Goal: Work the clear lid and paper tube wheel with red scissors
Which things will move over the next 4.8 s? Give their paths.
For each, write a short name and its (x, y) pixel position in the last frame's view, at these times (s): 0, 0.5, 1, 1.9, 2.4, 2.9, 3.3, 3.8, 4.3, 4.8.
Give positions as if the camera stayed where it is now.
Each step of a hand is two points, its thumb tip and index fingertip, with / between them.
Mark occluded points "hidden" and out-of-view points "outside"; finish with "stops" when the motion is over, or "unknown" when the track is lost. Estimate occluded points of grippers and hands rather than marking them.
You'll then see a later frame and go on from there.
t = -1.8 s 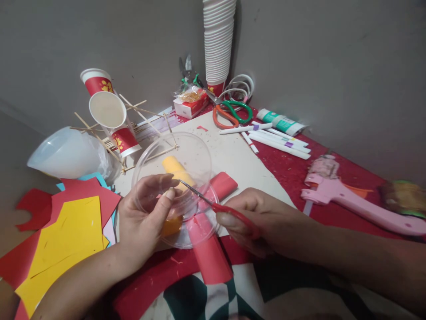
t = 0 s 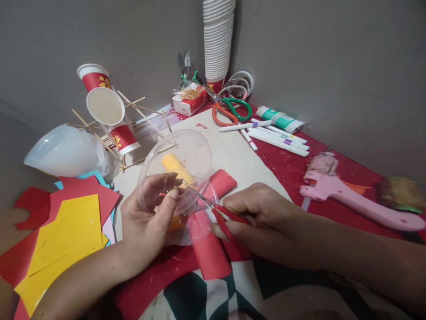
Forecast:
clear plastic lid: (175, 174) (173, 173) (174, 173) (130, 148) outside (26, 142) (44, 147) stops
red-handled scissors: (216, 208) (222, 196) (222, 200) (240, 190) (224, 195) (222, 193) (219, 180) (187, 191) (209, 203) (221, 189)
left hand: (179, 190)/(174, 181) (178, 189)/(173, 180) (179, 189)/(174, 180) (128, 171)/(118, 158) outside unknown
right hand: (216, 227)/(246, 244) (215, 204)/(260, 219) (214, 213)/(260, 224) (220, 205)/(267, 214) (216, 224)/(244, 223) (209, 219)/(246, 217) (205, 203)/(218, 210) (222, 219)/(211, 184) (197, 186)/(179, 185) (206, 183)/(213, 192)

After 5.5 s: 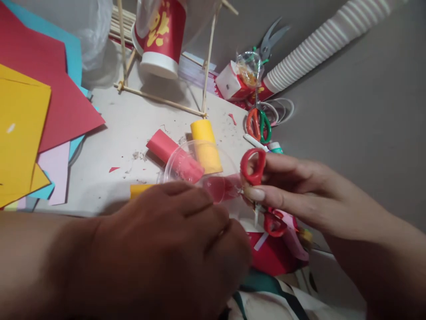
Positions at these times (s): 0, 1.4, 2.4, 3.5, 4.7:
red-handled scissors: (258, 191) (254, 179) (226, 203) hidden (225, 175)
left hand: (221, 245)/(231, 235) (199, 239)/(210, 212) (196, 249)/(213, 219) (198, 245)/(211, 213) (201, 240)/(214, 209)
right hand: (242, 191)/(247, 197) (248, 182)/(244, 183) (242, 193)/(229, 193) unknown

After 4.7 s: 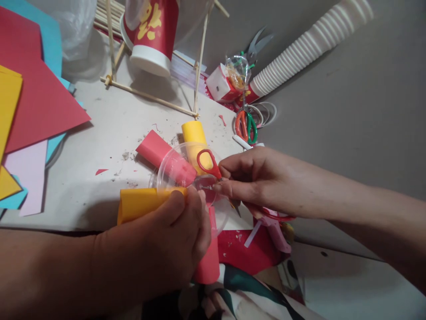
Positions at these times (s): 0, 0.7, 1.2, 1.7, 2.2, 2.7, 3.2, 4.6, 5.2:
red-handled scissors: (218, 176) (206, 178) (215, 178) (215, 178) (205, 180) (211, 175) (209, 177) (194, 183) (194, 183)
right hand: (214, 191)/(236, 198) (214, 195)/(229, 202) (213, 189)/(227, 201) (211, 189)/(224, 199) (213, 196)/(226, 204) (210, 189)/(225, 198) (210, 189)/(225, 199) (219, 197)/(227, 206) (215, 194)/(224, 206)

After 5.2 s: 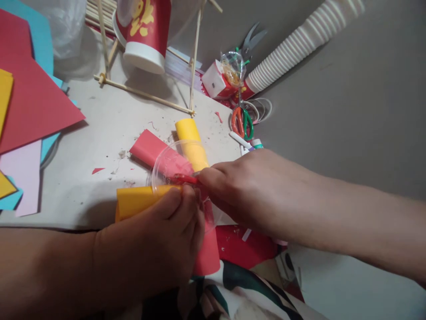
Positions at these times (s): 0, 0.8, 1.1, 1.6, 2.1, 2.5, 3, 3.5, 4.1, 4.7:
red-handled scissors: (190, 180) (204, 174) (197, 176) (203, 174) (193, 179) (193, 172) (214, 177) (216, 180) (197, 188) (215, 201)
right hand: (212, 190)/(220, 201) (208, 185)/(223, 196) (208, 189)/(219, 197) (207, 188)/(219, 199) (211, 184)/(219, 193) (209, 178)/(217, 188) (197, 188)/(226, 191) (200, 186)/(219, 194) (208, 178)/(223, 185) (212, 196)/(225, 199)

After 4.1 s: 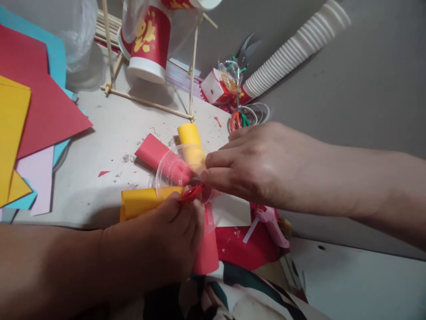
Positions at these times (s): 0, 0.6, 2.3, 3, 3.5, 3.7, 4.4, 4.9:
red-handled scissors: (197, 189) (214, 202) (212, 205) (199, 201) (193, 181) (192, 178) (212, 179) (223, 198)
wheel of red and yellow paper tubes with clear lid: (191, 187) (191, 186) (203, 190) (189, 190) (192, 191) stops
left hand: (193, 236)/(203, 210) (193, 238)/(204, 210) (205, 204)/(195, 203) (189, 199)/(188, 177) (186, 205)/(191, 173) (193, 207)/(199, 161) (188, 208)/(213, 130) (187, 212)/(208, 159)
right hand: (208, 180)/(221, 187) (211, 197)/(224, 200) (219, 201)/(218, 194) (203, 190)/(217, 192) (210, 173)/(220, 185) (217, 175)/(221, 188) (208, 188)/(222, 193) (212, 174)/(196, 162)

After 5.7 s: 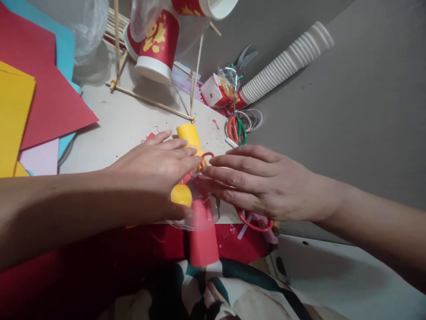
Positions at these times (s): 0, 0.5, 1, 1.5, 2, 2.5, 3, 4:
red-handled scissors: (223, 187) (234, 228) (225, 218) (219, 177) (217, 169) (216, 174) (218, 172) (219, 178)
left hand: (192, 209)/(197, 171) (194, 207)/(199, 168) (196, 211)/(208, 152) (193, 207)/(211, 149) (196, 211)/(209, 149) (196, 212)/(209, 149) (196, 210)/(212, 145) (192, 207)/(211, 137)
right hand: (228, 195)/(209, 189) (215, 200)/(213, 197) (213, 194)/(207, 197) (203, 180)/(219, 201) (198, 175)/(208, 186) (221, 175)/(225, 165) (199, 179)/(218, 189) (199, 183)/(213, 193)

